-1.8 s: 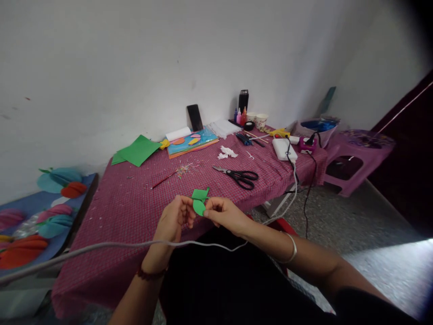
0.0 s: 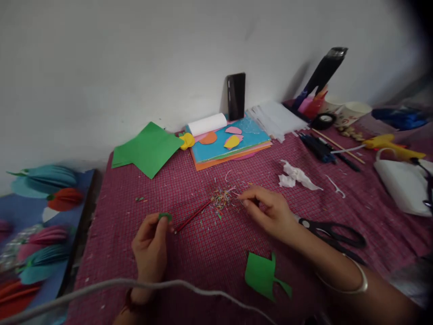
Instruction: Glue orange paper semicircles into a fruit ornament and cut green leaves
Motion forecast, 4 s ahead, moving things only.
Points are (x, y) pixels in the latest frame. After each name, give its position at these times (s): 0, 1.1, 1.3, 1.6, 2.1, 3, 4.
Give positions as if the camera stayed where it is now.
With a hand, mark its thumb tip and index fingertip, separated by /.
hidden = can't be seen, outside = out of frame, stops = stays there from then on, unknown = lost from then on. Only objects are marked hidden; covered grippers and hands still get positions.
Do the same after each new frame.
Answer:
small green paper leaf: (165, 217) (178, 217) (178, 245) (126, 300) (150, 232) (198, 250) (221, 240)
left hand: (164, 220)/(165, 221) (181, 220)/(178, 218) (184, 254)/(176, 241) (137, 303)/(131, 291) (151, 228)/(155, 234) (202, 256)/(199, 251) (217, 252)/(220, 252)
right hand: (245, 202)/(238, 204) (243, 214)/(233, 212) (244, 220)/(233, 216) (248, 227)/(239, 222) (208, 221)/(202, 220) (208, 254)/(215, 261) (229, 245)/(231, 245)

